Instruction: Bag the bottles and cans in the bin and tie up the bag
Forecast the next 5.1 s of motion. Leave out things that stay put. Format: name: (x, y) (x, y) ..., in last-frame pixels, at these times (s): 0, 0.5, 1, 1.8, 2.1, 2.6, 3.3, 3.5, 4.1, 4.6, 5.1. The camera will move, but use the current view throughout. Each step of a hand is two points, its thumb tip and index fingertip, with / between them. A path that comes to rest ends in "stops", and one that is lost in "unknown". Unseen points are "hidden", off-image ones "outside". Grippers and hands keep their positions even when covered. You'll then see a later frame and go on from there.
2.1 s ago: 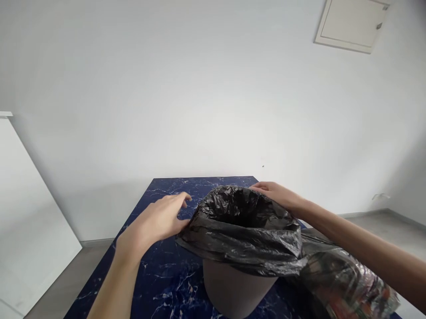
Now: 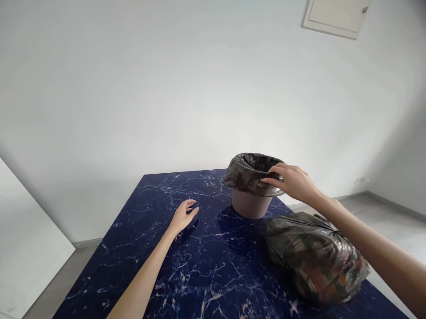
small mauve bin with black liner: (254, 184) (271, 181) stops
left hand: (199, 208)/(197, 201) (202, 209)/(201, 205) (206, 210)/(207, 206) stops
right hand: (264, 176)/(268, 176) (233, 214)/(231, 202) (199, 227)/(201, 213) unknown

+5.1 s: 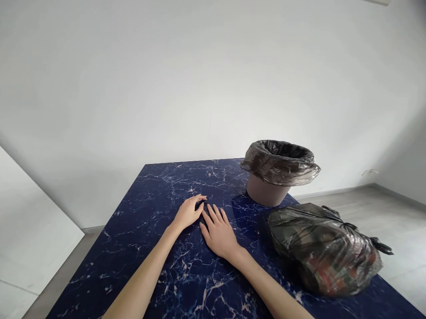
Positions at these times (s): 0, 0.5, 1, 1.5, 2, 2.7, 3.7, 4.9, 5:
black plastic trash bag: (325, 249) (325, 249) (320, 247) (275, 244) (199, 219) (195, 210) (205, 216) stops
left hand: (205, 203)/(208, 199) (207, 206)/(207, 199) (207, 207)/(207, 201) (208, 215)/(209, 209) (198, 253)/(206, 242) (201, 241)/(204, 228) (189, 235)/(200, 227) (200, 237)/(198, 235) (196, 235)/(196, 231)
right hand: (201, 225)/(202, 211) (262, 251)/(258, 216) (369, 230)/(351, 215) (323, 261)/(316, 235) (233, 248)/(225, 230) (223, 229)/(214, 222) (223, 235)/(229, 243) (227, 231)/(233, 238) (229, 228)/(235, 235)

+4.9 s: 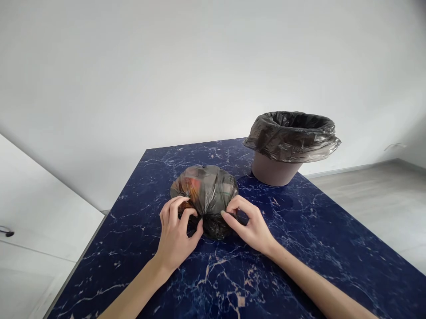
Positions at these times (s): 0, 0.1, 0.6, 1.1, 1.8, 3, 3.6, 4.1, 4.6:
black plastic trash bag: (205, 198) (205, 198) (203, 195) (205, 195) (202, 207) (195, 228) (197, 224) (193, 229) (192, 228)
clear water bottle with teal cap: hidden hidden hidden hidden hidden (173, 246) (148, 260) (58, 262) (87, 220)
left hand: (199, 218)/(196, 216) (195, 217)/(194, 212) (180, 214)/(181, 216) (191, 220)/(190, 232) (195, 237)/(201, 237) (176, 257)/(169, 237) (118, 283)/(99, 272) (26, 223)/outside (75, 188)/(54, 180)
right hand: (226, 212)/(233, 219) (228, 209)/(234, 215) (235, 209)/(238, 206) (243, 192)/(246, 206) (224, 231)/(226, 252) (229, 203)/(235, 217) (239, 198)/(247, 214) (244, 196)/(254, 213) (244, 196)/(253, 214)

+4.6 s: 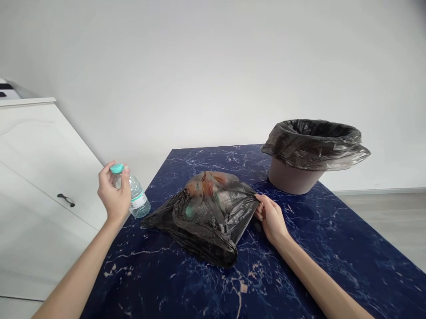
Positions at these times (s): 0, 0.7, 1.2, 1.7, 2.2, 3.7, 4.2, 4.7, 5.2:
black plastic trash bag: (206, 215) (208, 215) (210, 215) (216, 212) (226, 217) (224, 221) (225, 220) (225, 220) (230, 220)
clear water bottle with teal cap: hidden hidden hidden (193, 217) (127, 239) (111, 216) (122, 215) stops
left hand: (128, 169)/(116, 162) (154, 216)/(151, 211) (189, 230)/(196, 221) (192, 219)/(191, 213) (79, 230)/(97, 224) (140, 218)/(129, 203) (152, 217)/(145, 206) (127, 242)/(108, 237) (188, 228)/(189, 219)
right hand: (255, 194)/(263, 211) (255, 194)/(263, 210) (255, 194)/(262, 210) (261, 192)/(269, 207) (274, 191)/(283, 202) (270, 193)/(280, 204) (271, 192)/(281, 203) (272, 192)/(281, 203) (271, 192)/(278, 202)

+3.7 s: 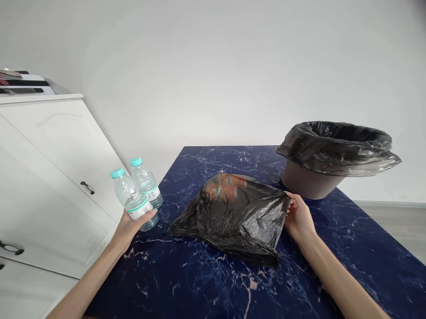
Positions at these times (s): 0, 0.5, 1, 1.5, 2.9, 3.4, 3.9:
black plastic trash bag: (234, 217) (235, 217) (235, 217) (240, 216) (267, 220) hidden hidden
clear water bottle with teal cap: (134, 201) (145, 201) (154, 197) stops
orange soda can: hidden hidden hidden hidden (212, 209) (192, 194) (181, 193)
left hand: (156, 207)/(146, 193) (166, 207)/(160, 197) (148, 226)/(133, 219) (199, 220)/(200, 213) (217, 225)/(210, 195) (190, 202)/(188, 182) (177, 197)/(185, 185)
right hand: (284, 193)/(293, 205) (284, 193)/(294, 204) (286, 193)/(295, 205) (285, 192)/(292, 203) (323, 192)/(326, 196) unknown

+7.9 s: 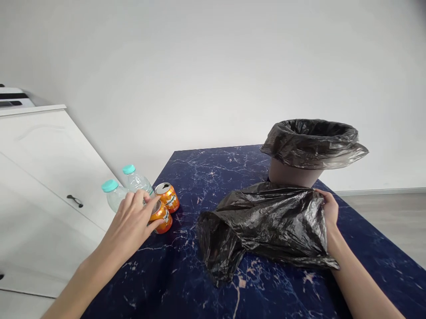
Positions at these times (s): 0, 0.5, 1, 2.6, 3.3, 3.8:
black plastic trash bag: hidden (267, 226) (260, 241) (241, 263) (248, 268) (254, 273)
left hand: (163, 214)/(162, 198) (219, 264)/(226, 253) (226, 253)/(228, 237) unknown

